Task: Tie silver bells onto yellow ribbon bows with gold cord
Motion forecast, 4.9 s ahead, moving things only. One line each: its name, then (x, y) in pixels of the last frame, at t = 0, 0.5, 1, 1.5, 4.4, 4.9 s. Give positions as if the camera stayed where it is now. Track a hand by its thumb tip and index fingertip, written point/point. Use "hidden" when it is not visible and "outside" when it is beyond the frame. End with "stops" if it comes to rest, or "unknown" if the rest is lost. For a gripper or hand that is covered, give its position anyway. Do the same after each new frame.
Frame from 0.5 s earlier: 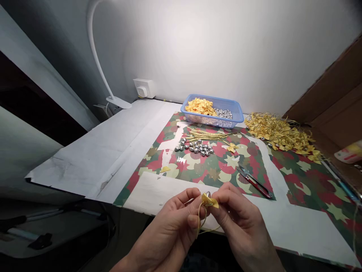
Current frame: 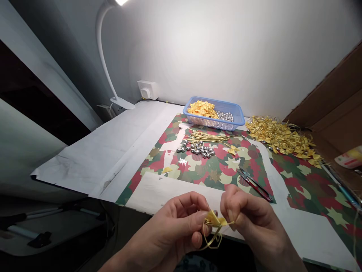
yellow ribbon bow with silver bell and gold cord: (214, 219) (212, 210) (209, 205) (197, 197) (147, 178) (144, 181)
left hand: (215, 213)/(208, 214) (210, 210)/(205, 210) (207, 203)/(200, 205) (198, 198)/(188, 198) (134, 196)/(109, 215) (137, 187)/(107, 203)
right hand: (232, 213)/(234, 229) (229, 208)/(230, 223) (240, 240)/(236, 250) (226, 214)/(220, 215) unknown

